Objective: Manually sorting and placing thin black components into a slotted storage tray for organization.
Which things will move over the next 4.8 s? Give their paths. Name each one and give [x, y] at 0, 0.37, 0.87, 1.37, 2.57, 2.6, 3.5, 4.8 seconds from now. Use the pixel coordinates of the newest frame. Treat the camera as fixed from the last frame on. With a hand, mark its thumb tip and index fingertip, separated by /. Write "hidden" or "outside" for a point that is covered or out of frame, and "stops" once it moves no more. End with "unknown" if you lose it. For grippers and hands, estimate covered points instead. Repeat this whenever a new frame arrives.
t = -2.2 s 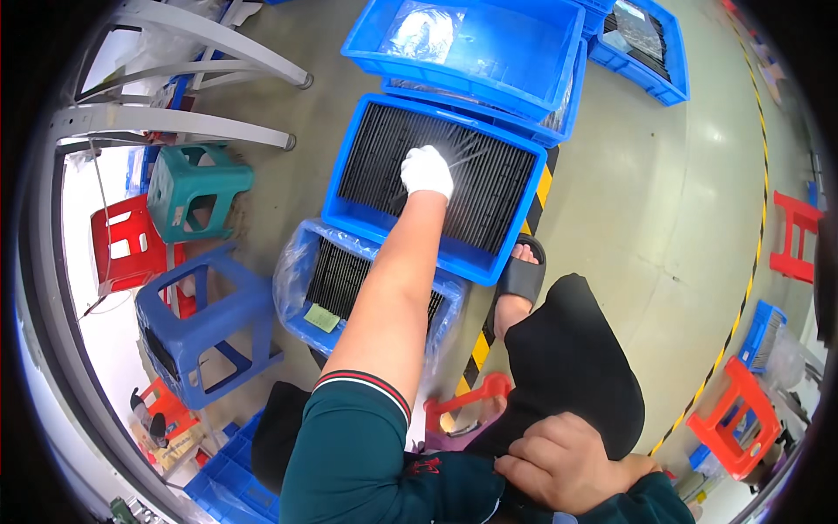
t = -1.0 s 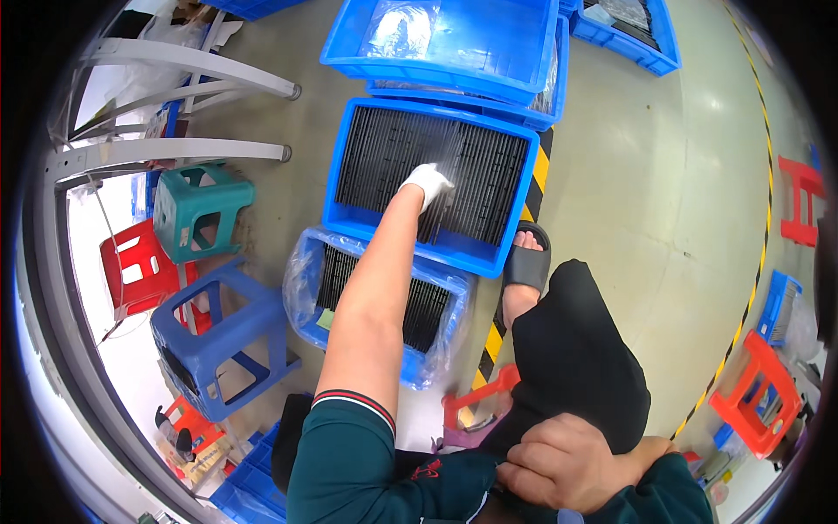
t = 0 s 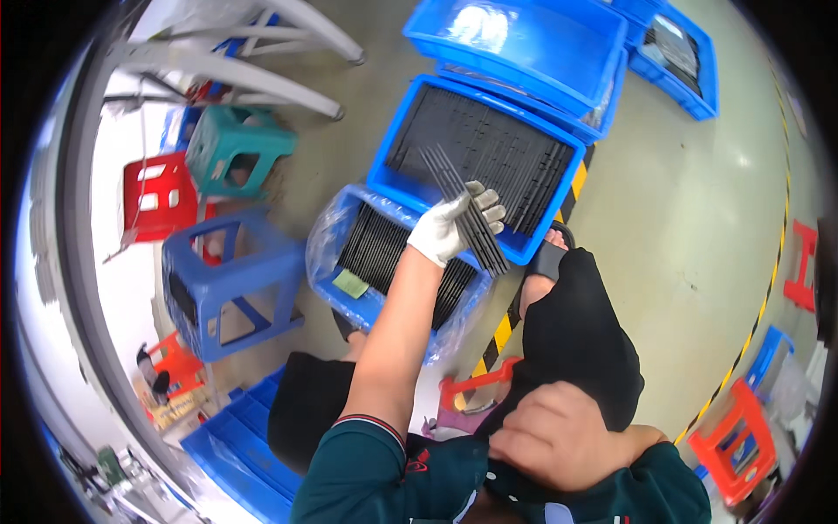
bundle of thin black strips: [465, 210] [358, 300] [319, 375] [274, 422] [226, 386] [226, 386] [232, 386] [240, 373]
small thin metal tool: hidden hidden [430, 367] [319, 382] hidden hidden hidden hidden
left hand: [463, 194]/[481, 187] [338, 294]/[354, 248] [284, 358]/[287, 349] [255, 452]/[242, 409] [205, 385]/[193, 358] [205, 385]/[193, 358] [212, 382]/[201, 353] [224, 357]/[213, 340]
right hand: [505, 448]/[502, 439] [472, 421]/[479, 416] [450, 367]/[445, 360] [330, 385]/[326, 377] [290, 392]/[308, 392] [291, 394]/[307, 391] [294, 400]/[310, 389] [296, 384]/[305, 371]

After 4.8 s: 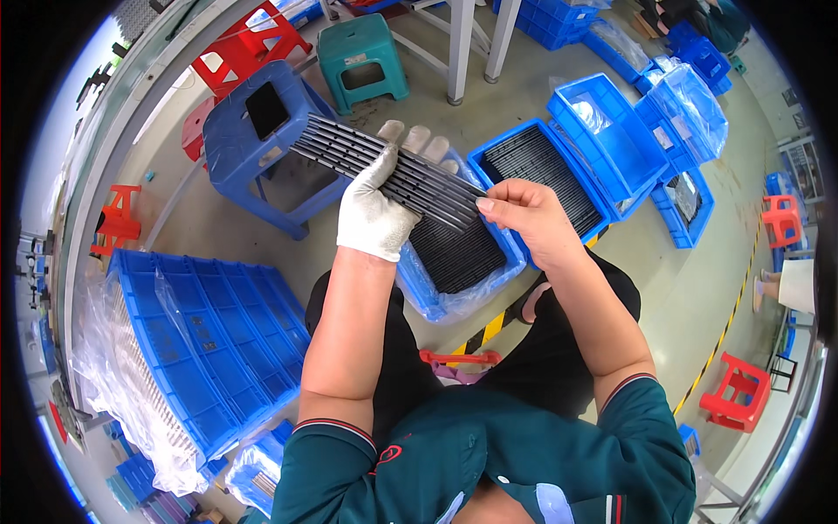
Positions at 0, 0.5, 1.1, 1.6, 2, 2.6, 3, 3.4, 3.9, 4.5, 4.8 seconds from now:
left hand: [386, 148]/[394, 126] [381, 149]/[389, 132] [398, 158]/[404, 147] [399, 159]/[405, 151] [402, 161]/[408, 153] [395, 158]/[400, 153] [393, 158]/[399, 151] [388, 157]/[396, 149] [393, 157]/[402, 147] stops
right hand: [480, 204]/[483, 203] [503, 191]/[493, 176] [490, 196]/[475, 196] [473, 219]/[462, 214] [473, 208]/[472, 202] [465, 212]/[471, 207] [473, 205]/[476, 199] [472, 203]/[477, 198] [473, 206]/[478, 202] [463, 219]/[468, 212] [469, 210]/[477, 203]

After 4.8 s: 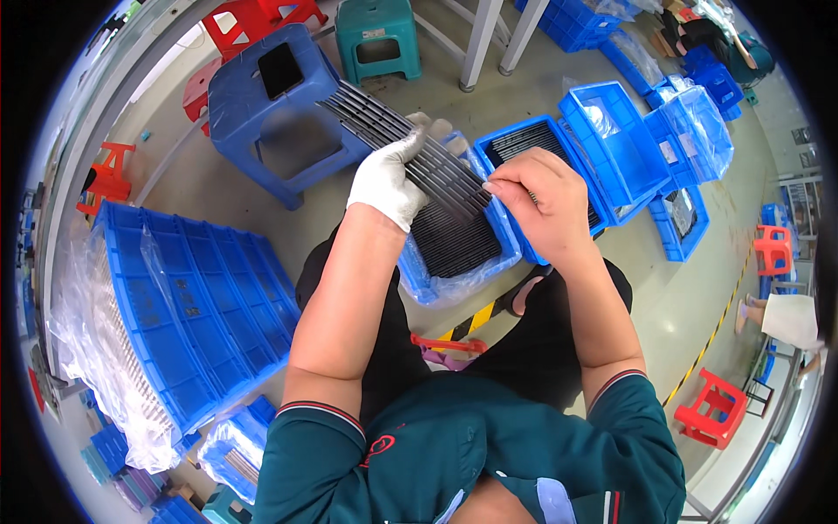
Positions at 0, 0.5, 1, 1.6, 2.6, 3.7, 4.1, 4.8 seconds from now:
bundle of thin black strips: [406, 151] [412, 149] [409, 150] [400, 150] [406, 148] [417, 188] [425, 245] [446, 260]
left hand: [414, 126]/[425, 119] [418, 127]/[427, 118] [418, 128]/[426, 119] [414, 131]/[421, 122] [419, 129]/[427, 123] [436, 180]/[436, 186] [437, 243]/[437, 244] [457, 256]/[455, 255]
right hand: [488, 189]/[496, 183] [487, 191]/[489, 186] [479, 198]/[487, 191] [476, 200]/[483, 195] [480, 199]/[488, 195] [562, 163]/[568, 159] [608, 191]/[613, 187] [620, 231]/[623, 212]

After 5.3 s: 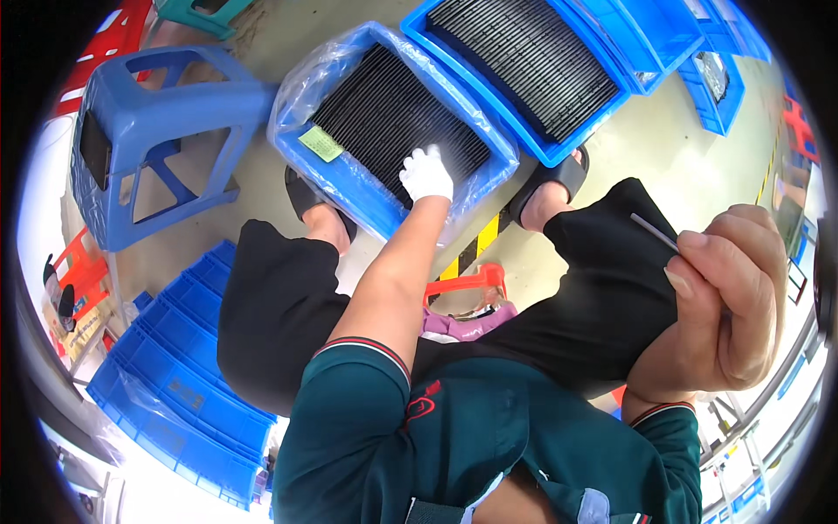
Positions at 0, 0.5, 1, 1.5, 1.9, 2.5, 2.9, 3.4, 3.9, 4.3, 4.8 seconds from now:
bundle of thin black strips: hidden hidden hidden hidden hidden hidden [497, 32] [505, 36] [530, 76] [491, 133] [400, 333]
small thin metal tool: [656, 233] [643, 233] [630, 227] [637, 237] hidden hidden hidden hidden hidden hidden [588, 275]
left hand: [437, 165]/[432, 152] [436, 167]/[433, 152] [425, 177]/[405, 179] [397, 168]/[406, 179] [410, 126]/[388, 122] [509, 53]/[493, 26] [501, 25]/[493, 22] [510, 28]/[502, 29] [544, 74]/[549, 72] [512, 96]/[532, 75] [462, 382]/[493, 238]
right hand: [667, 260]/[691, 234] [652, 257]/[679, 230] [634, 248]/[662, 223] [654, 254]/[680, 240] [635, 332]/[653, 328] [612, 338]/[624, 321] [637, 329]/[644, 308] [656, 331]/[665, 307] [616, 347]/[632, 331] [688, 269]/[681, 263] [662, 276]/[642, 263]

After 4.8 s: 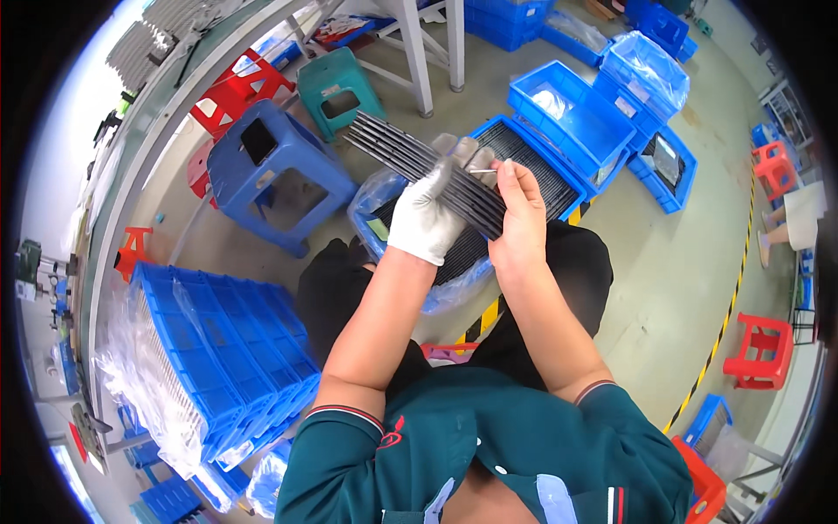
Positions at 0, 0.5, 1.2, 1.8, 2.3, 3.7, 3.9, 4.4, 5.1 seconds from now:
bundle of thin black strips: [428, 174] [355, 153] [352, 161] [352, 160] [349, 161] stops
small thin metal tool: [483, 170] [455, 141] hidden hidden hidden [400, 207] [400, 211] [410, 194] [425, 169]
left hand: [441, 158]/[447, 140] [354, 141]/[364, 117] [349, 147]/[364, 127] [353, 147]/[363, 129] [348, 150]/[359, 128] [350, 149]/[357, 128] [350, 150]/[357, 129] [354, 152]/[360, 132] [354, 151]/[357, 138]
right hand: [510, 166]/[501, 164] [467, 135]/[456, 133] [418, 190]/[425, 191] [416, 197]/[423, 198] [414, 194]/[424, 202] [411, 198]/[421, 210] [410, 199]/[414, 214] [422, 183]/[421, 193] [442, 170]/[428, 165]

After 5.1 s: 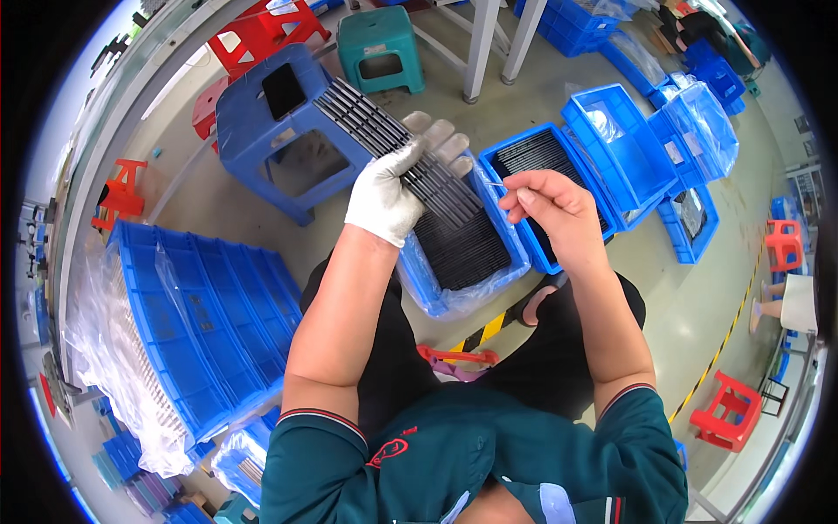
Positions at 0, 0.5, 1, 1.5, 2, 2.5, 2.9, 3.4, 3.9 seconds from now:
small thin metal tool: [499, 186] [477, 203] hidden hidden hidden hidden hidden hidden hidden
left hand: [416, 138]/[423, 122] [426, 144]/[429, 132] [431, 150]/[434, 139] stops
right hand: [518, 193]/[504, 182] [497, 207]/[484, 201] [479, 211]/[482, 202] [479, 203]/[487, 199] [479, 210]/[484, 205] [470, 221]/[470, 217] stops

